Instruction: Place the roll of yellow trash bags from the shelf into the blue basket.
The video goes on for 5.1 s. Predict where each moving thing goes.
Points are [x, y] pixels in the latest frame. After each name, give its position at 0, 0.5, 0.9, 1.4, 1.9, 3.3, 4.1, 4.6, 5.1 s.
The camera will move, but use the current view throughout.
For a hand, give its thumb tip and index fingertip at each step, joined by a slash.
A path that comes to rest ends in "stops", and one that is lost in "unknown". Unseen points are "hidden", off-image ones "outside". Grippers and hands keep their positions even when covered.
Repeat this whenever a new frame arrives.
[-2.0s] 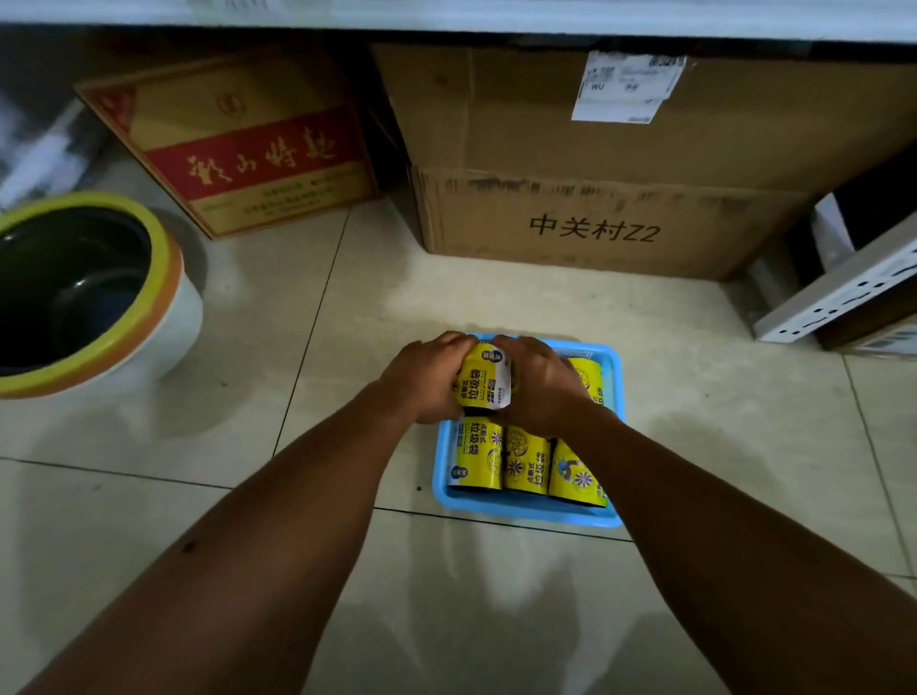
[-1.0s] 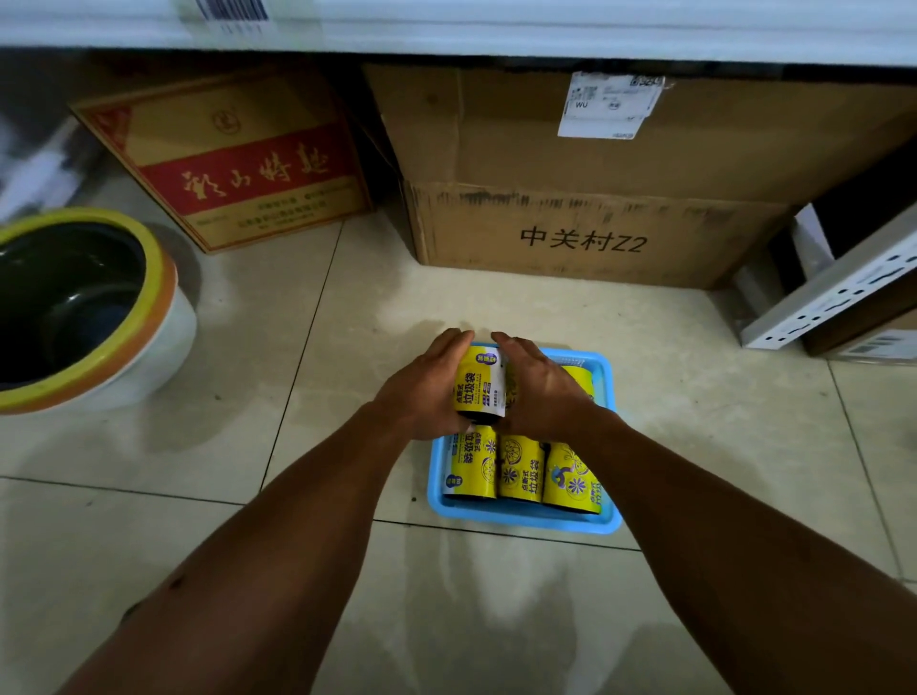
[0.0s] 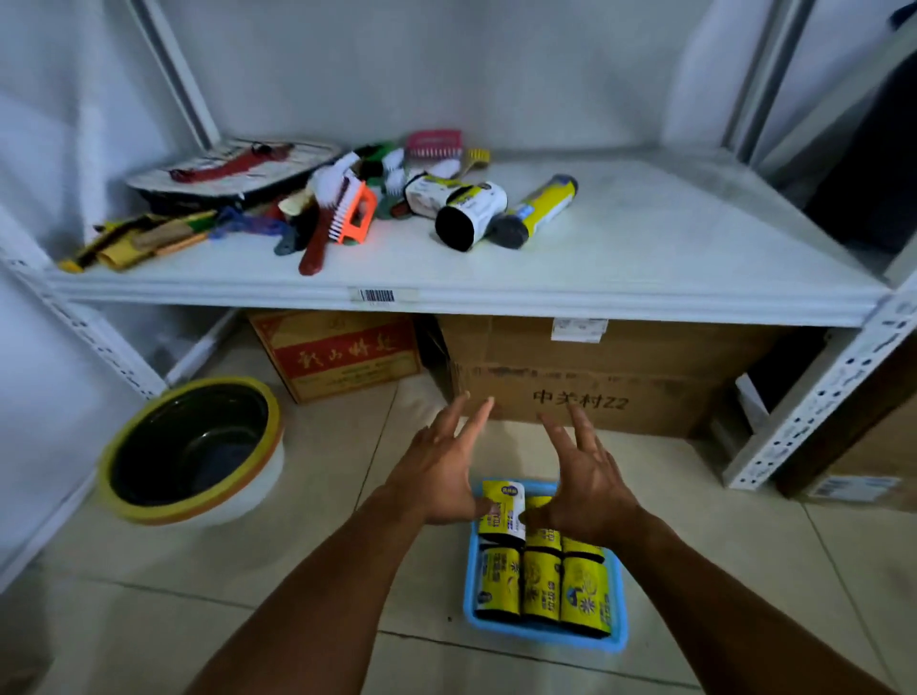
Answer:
yellow trash bag roll with lemon print: [471, 215] [471, 215] [465, 214] [458, 221] [529, 363] [542, 510] stops
left hand: [499, 505]/[487, 392] [477, 337]/[444, 247] [455, 247]/[447, 228] [460, 250]/[447, 238] [528, 433]/[518, 351] [509, 547]/[514, 471] [519, 542]/[518, 466] [511, 541]/[511, 470] [510, 537]/[510, 472]
right hand: [517, 517]/[543, 410] [517, 367]/[542, 259] [452, 237]/[487, 172] [457, 247]/[473, 211] [547, 433]/[547, 330] [553, 550]/[552, 476] [552, 549]/[554, 480] [541, 545]/[542, 482] [549, 545]/[547, 482]

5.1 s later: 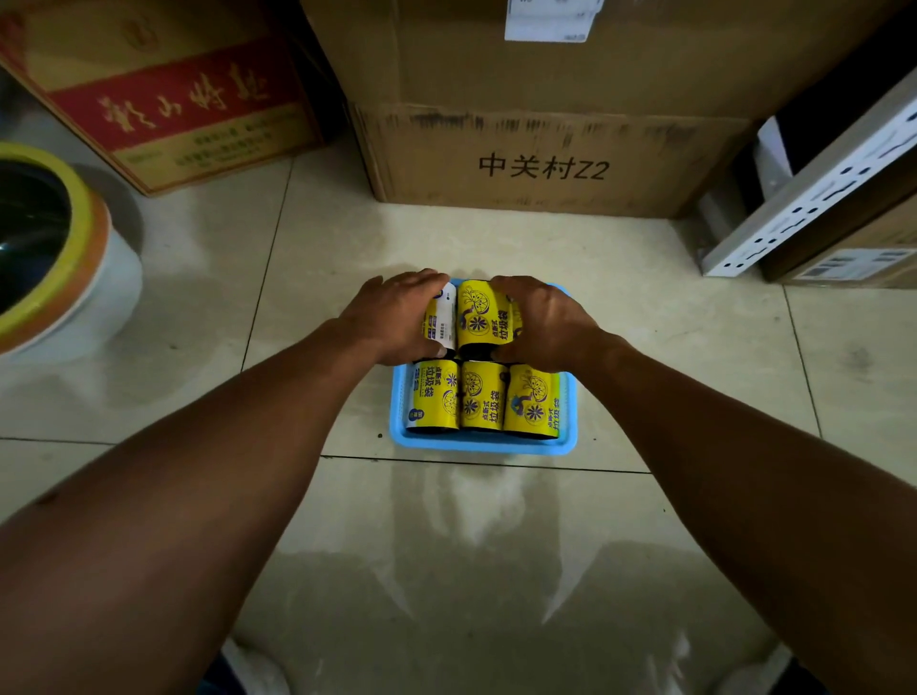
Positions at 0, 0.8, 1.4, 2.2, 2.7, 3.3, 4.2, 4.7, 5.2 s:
yellow and white trash bag roll: [441, 315] [418, 301] [418, 301] [418, 301] [418, 301] [418, 301] [418, 301] [418, 301] hidden
yellow trash bag roll with loose wrapper: outside outside outside outside outside [565, 274] [524, 322] [519, 323] [535, 323]
left hand: [444, 349]/[445, 270] [459, 230]/[460, 170] outside outside outside [533, 325]/[540, 181] [492, 354]/[494, 274] stops
right hand: [492, 355]/[493, 280] [461, 249]/[479, 185] outside outside outside [563, 322]/[573, 208] [525, 355]/[530, 298] [527, 350]/[530, 296] [537, 364]/[529, 290]

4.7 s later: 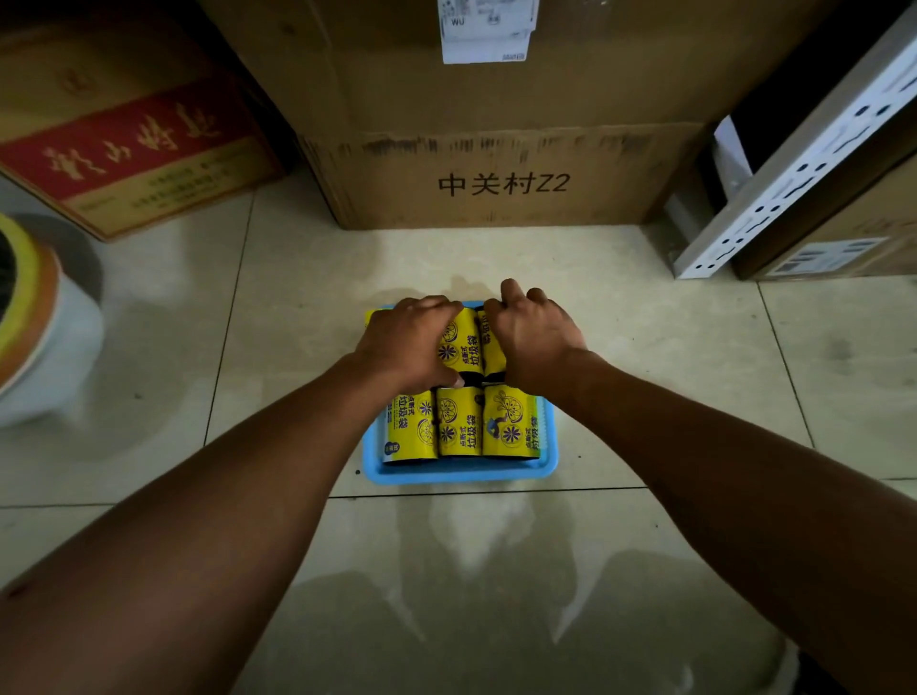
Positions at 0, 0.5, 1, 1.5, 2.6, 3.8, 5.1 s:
yellow trash bag roll with loose wrapper: [493, 342] [508, 342] [499, 345] [514, 338] stops
left hand: [463, 383]/[459, 298] [462, 380]/[458, 295] [462, 383]/[458, 298] [455, 393]/[451, 285] [452, 385]/[448, 295] [457, 383]/[449, 299] [440, 316]/[402, 244]
right hand: [500, 373]/[498, 316] [509, 387]/[496, 310] [494, 388]/[485, 310] [512, 401]/[522, 272] [513, 383]/[513, 293] [522, 318]/[517, 322] [528, 303]/[560, 246]

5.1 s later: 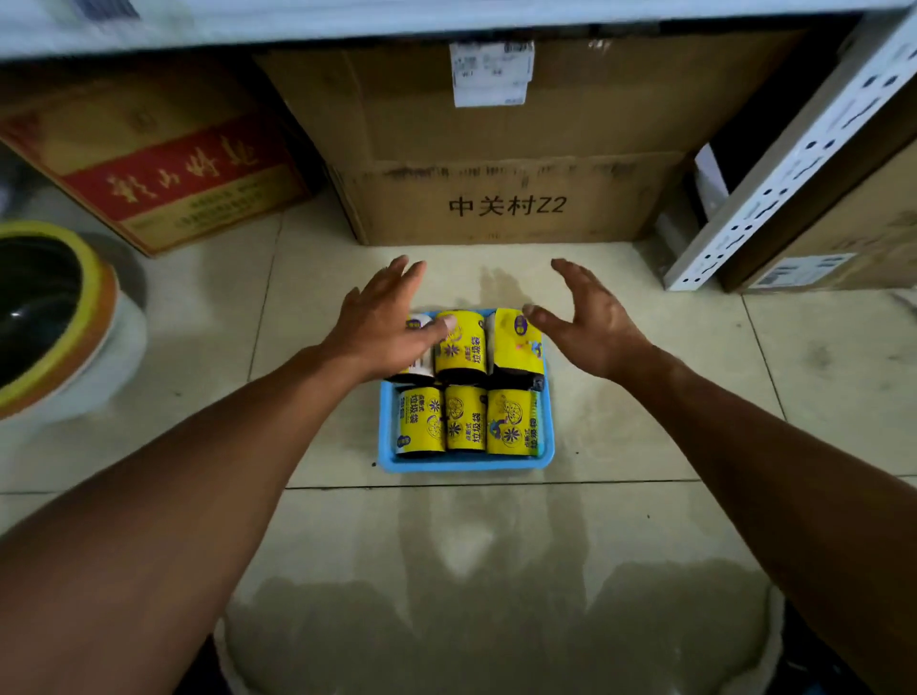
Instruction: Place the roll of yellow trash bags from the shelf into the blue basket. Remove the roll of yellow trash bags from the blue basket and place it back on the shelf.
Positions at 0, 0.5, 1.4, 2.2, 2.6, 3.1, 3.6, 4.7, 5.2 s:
long yellow and purple bag roll: hidden outside outside [460, 445] [430, 415] [461, 416] [462, 421] stops
left hand: [451, 319]/[418, 257] outside outside [402, 423]/[388, 424] [424, 374]/[364, 360] [449, 455]/[451, 401] [430, 432]/[421, 397] [410, 404]/[389, 327] [410, 392]/[403, 317]
right hand: [527, 308]/[555, 260] outside outside [521, 414]/[523, 423] [480, 454]/[466, 454] [506, 407]/[510, 387] [504, 438]/[514, 398] [497, 352]/[524, 311] [401, 386]/[404, 308]

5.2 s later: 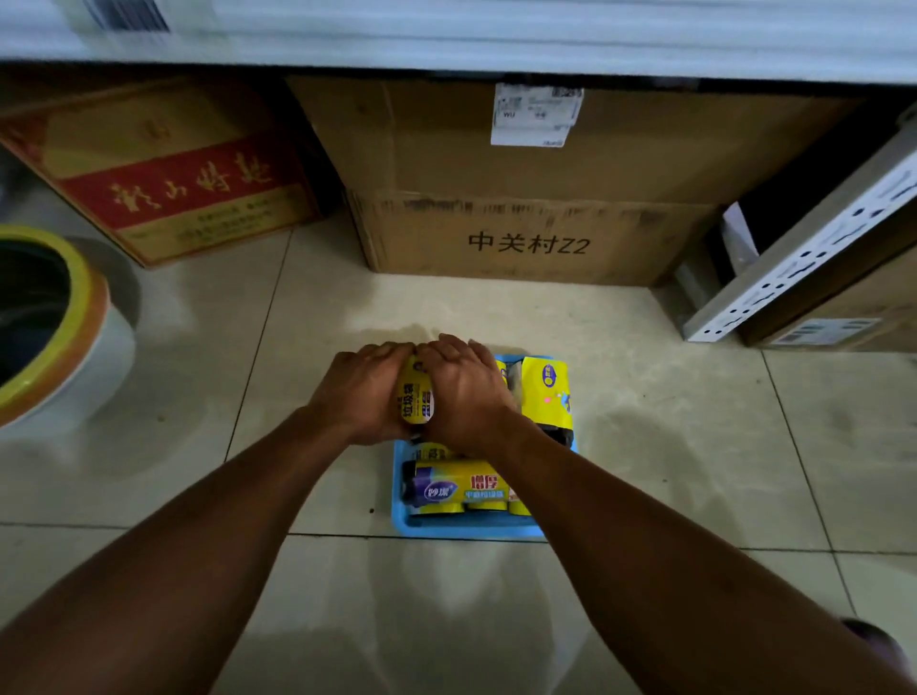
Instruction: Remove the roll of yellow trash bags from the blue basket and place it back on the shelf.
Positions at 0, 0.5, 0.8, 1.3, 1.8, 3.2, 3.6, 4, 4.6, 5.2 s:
yellow and white trash bag roll: [415, 390] [393, 141] outside outside outside outside outside outside outside outside
yellow trash bag roll with lemon print: [502, 373] [502, 373] [502, 373] [502, 373] [502, 373] [502, 373] [502, 373] [468, 398] [530, 334] outside
left hand: [420, 439]/[416, 355] [401, 307]/[416, 73] outside outside outside outside outside [464, 455]/[439, 348] [539, 406]/[545, 251] outside
right hand: [410, 431]/[419, 346] [395, 286]/[401, 91] outside outside outside outside outside [472, 454]/[488, 370] [540, 397]/[532, 266] outside

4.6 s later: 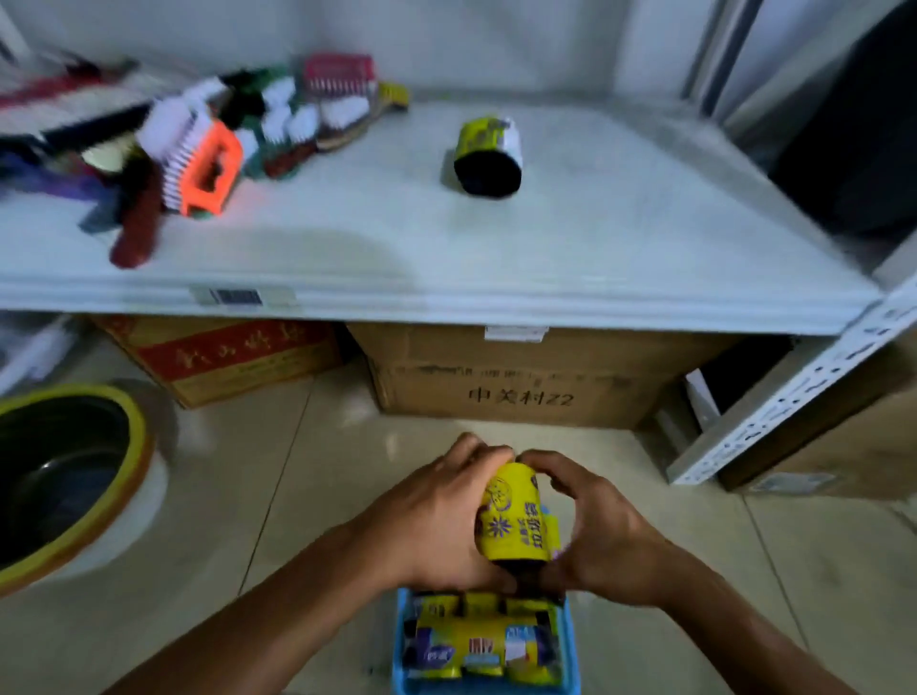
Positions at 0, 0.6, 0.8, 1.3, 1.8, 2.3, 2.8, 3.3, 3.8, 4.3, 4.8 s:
yellow and white trash bag roll: [489, 156] [495, 146] [496, 143] [478, 149] [469, 150] stops
yellow trash bag roll with lemon print: [513, 522] [574, 174] [565, 170] [537, 155] stops
yellow trash bag roll with loose wrapper: [538, 543] [538, 543] [538, 543] [538, 543] [538, 543] [541, 557] [522, 553] [546, 546] [629, 352] [621, 181] [603, 157]
left hand: [520, 591]/[524, 450] [569, 193]/[551, 83] [513, 179]/[496, 116] [449, 160]/[464, 136] [497, 196]/[499, 151] [522, 588]/[495, 488] [534, 602]/[506, 535] [542, 602]/[546, 464] [608, 406]/[664, 232] [541, 266]/[550, 218] [590, 415]/[616, 414]
right hand: [522, 581]/[514, 462] [573, 219]/[587, 147] [561, 192]/[573, 140] [547, 179]/[548, 130] [593, 232]/[613, 169] [546, 613]/[550, 542] [529, 608]/[549, 512] [544, 601]/[532, 486] [617, 427]/[615, 281] [619, 213]/[624, 152] [605, 176]/[611, 126]

